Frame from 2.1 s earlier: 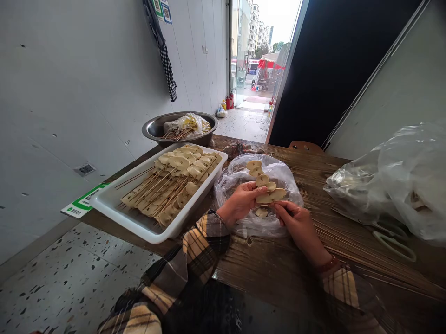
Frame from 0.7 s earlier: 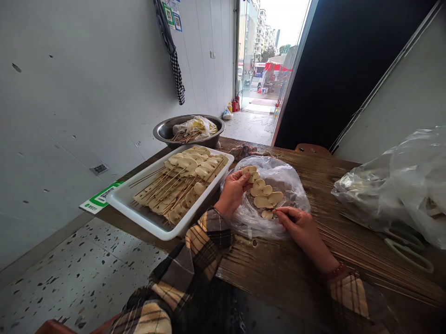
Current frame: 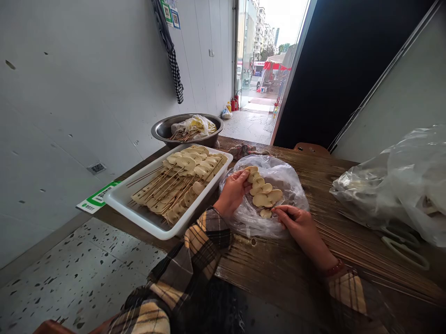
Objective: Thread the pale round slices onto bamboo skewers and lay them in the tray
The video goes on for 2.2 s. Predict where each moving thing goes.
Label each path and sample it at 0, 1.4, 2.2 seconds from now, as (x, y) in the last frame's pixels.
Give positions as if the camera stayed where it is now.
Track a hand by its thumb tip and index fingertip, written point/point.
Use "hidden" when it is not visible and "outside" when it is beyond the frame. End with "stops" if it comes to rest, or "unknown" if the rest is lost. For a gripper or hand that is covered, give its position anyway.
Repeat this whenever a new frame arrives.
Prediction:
left hand: (251, 171)/(252, 172) (270, 186)/(264, 184) (267, 183)/(268, 182)

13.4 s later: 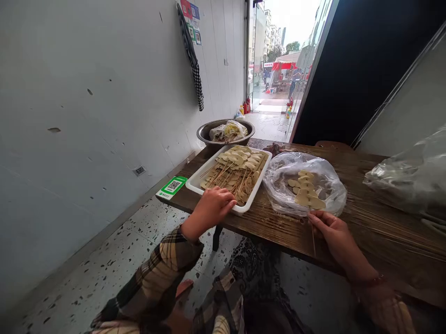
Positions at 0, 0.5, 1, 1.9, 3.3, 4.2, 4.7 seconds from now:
bamboo skewer of pale slices: (307, 195) (304, 195) (302, 194) (302, 194) (303, 195) (311, 192) (316, 192)
bamboo skewer of pale slices: hidden hidden hidden hidden hidden (325, 149) (319, 141)
left hand: (236, 201)/(235, 205) (246, 175)/(246, 178) unknown
right hand: (308, 214)/(308, 218) (308, 216)/(306, 220) (306, 216)/(306, 222) (307, 216)/(306, 222) (308, 217)/(305, 220) (335, 200)/(328, 203) (324, 177)/(314, 177)

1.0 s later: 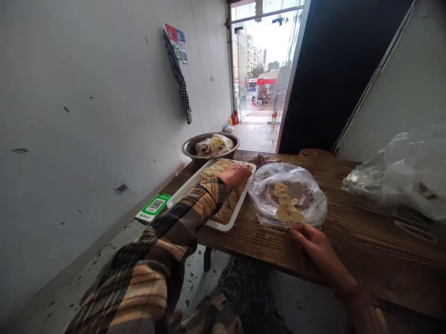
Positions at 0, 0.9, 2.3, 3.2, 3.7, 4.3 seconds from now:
bamboo skewer of pale slices: (286, 207) (287, 207) (288, 207) (296, 204) (300, 204) (300, 204)
bamboo skewer of pale slices: hidden hidden hidden (300, 164) (294, 156) (284, 157)
pale round slice: hidden hidden hidden hidden (293, 165) (283, 166)
right hand: (291, 230)/(292, 236) (292, 230)/(292, 236) (293, 231)/(291, 234) (315, 212)/(310, 215) (303, 191)/(294, 190) (308, 190)/(302, 189)

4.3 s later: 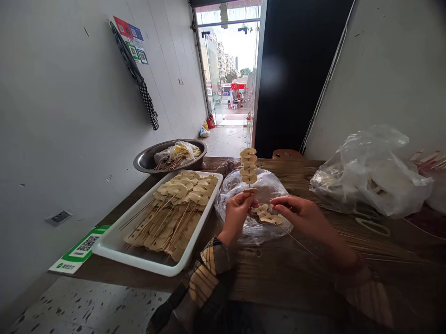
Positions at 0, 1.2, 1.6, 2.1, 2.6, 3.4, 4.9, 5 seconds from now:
bamboo skewer of pale slices: (249, 169) (271, 180) (279, 177) (322, 171) (282, 176) (264, 204) (263, 209) (263, 209)
pale round slice: (249, 179) (266, 190) (263, 202) (254, 198) (249, 198) (241, 194) stops
left hand: (256, 197)/(257, 195) (260, 197)/(265, 207) (263, 201)/(263, 209) (254, 199)/(254, 201) (251, 198)/(248, 200) (247, 194)/(244, 195) (243, 193)/(239, 191) (242, 194)/(238, 191)
right hand: (275, 206)/(269, 203) (264, 203)/(263, 204) (267, 199)/(266, 199) (299, 180)/(296, 184) (286, 199)/(287, 204) (283, 217)/(281, 222) stops

